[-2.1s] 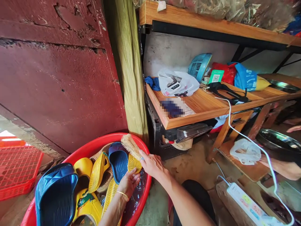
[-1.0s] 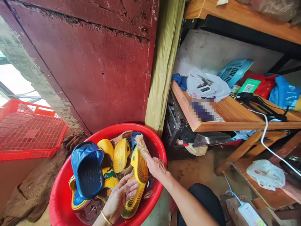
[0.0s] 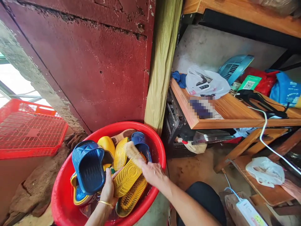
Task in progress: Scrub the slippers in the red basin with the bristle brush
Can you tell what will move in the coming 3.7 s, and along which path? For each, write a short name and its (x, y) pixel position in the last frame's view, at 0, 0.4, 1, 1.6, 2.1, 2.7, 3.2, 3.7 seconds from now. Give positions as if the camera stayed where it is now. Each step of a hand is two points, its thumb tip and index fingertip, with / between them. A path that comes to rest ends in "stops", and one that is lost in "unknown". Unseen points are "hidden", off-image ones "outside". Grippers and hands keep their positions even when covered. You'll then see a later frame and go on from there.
bristle scrub brush: (135, 154) (127, 165) (141, 147) (142, 154) (142, 154) (130, 162) (127, 177) hidden
yellow slipper with teal insole: (127, 178) (128, 176) (135, 173) (135, 184) (133, 183) (114, 166) (115, 165) (125, 166)
left hand: (113, 170)/(124, 168) (116, 169)/(124, 167) (134, 185)/(133, 169) (133, 186)/(128, 179) (132, 179)/(127, 182) (114, 168)/(111, 170) (111, 168)/(108, 171) (126, 174)/(121, 174)
right hand: (145, 171)/(139, 160) (140, 181)/(133, 169) (149, 163)/(147, 152) (149, 168)/(147, 156) (151, 166)/(147, 155) (143, 175)/(138, 161) (140, 191)/(132, 176) unknown

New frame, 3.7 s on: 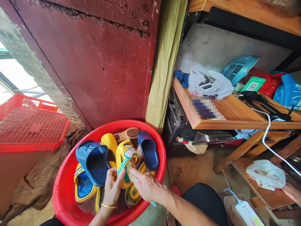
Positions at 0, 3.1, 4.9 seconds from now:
bristle scrub brush: hidden (132, 168) (153, 162)
yellow slipper with teal insole: (126, 163) (131, 175) (98, 158)
yellow slipper with blue insole: (135, 191) (135, 191) (148, 182)
left hand: (126, 171)/(121, 171) (129, 174)/(126, 180) (145, 190)/(144, 174)

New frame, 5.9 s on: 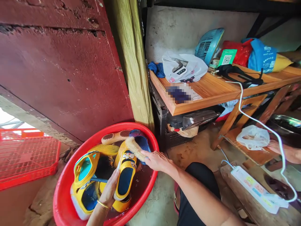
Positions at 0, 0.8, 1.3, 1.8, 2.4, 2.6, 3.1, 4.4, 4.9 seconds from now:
bristle scrub brush: (136, 149) (135, 152) (123, 148) (131, 141) (113, 157) (122, 153) (112, 157) (130, 151) (123, 154)
yellow slipper with blue insole: (125, 176) (115, 171) (117, 171) (120, 172) (119, 172) (118, 170) (118, 172) (115, 169) (113, 169)
left hand: (125, 171)/(126, 167) (117, 175)/(118, 171) unknown
right hand: (146, 161)/(140, 153) (147, 163)/(139, 157) (137, 163)/(130, 152) (138, 157)/(134, 148) (133, 171)/(124, 160) (136, 166)/(129, 157) (130, 171)/(122, 161) (142, 163)/(135, 154) (135, 168)/(129, 159)

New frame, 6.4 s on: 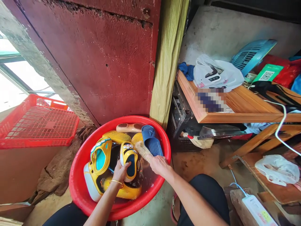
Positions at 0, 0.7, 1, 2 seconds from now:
bristle scrub brush: (144, 152) (135, 161) (140, 162) (143, 167)
left hand: (130, 161)/(126, 159) (122, 155)/(123, 154) (132, 158)/(130, 154) (133, 163)/(126, 156)
right hand: (151, 162)/(147, 157) (150, 176)/(141, 169) (146, 171)/(140, 165) (154, 179)/(150, 176)

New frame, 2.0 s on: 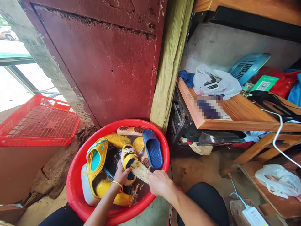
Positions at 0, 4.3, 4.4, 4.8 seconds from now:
bristle scrub brush: (141, 171) (142, 148) (144, 147) (147, 144)
yellow slipper with blue insole: (129, 163) (94, 155) (95, 155) (105, 153)
left hand: (131, 167)/(125, 159) (91, 157)/(87, 157) (91, 157)/(85, 155) (100, 155)/(95, 148)
right hand: (152, 184)/(148, 181) (150, 163)/(147, 153) (152, 161)/(148, 151) (155, 159)/(152, 149)

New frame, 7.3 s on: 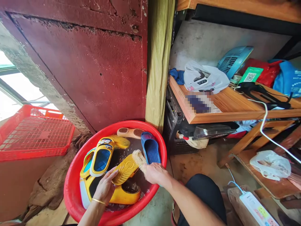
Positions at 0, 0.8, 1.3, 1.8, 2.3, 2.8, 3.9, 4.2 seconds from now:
bristle scrub brush: (140, 161) (145, 161) (142, 160) (141, 157) (131, 157) (137, 155) (131, 163) (135, 163)
yellow slipper with teal insole: (125, 169) (129, 173) (127, 174) (125, 177) (124, 167) (119, 166) (128, 166) hidden
left hand: (120, 171)/(120, 165) (129, 195)/(135, 179) (118, 174)/(113, 167) (125, 173)/(130, 168) (126, 167)/(124, 159) (121, 169)/(121, 162) (125, 173)/(125, 171) unknown
right hand: (148, 176)/(144, 170) (140, 158)/(140, 154) (135, 161)/(136, 154) (135, 162)/(137, 153) (145, 171)/(137, 163) (148, 169)/(142, 163) (147, 173)/(138, 166) (152, 172)/(143, 165)

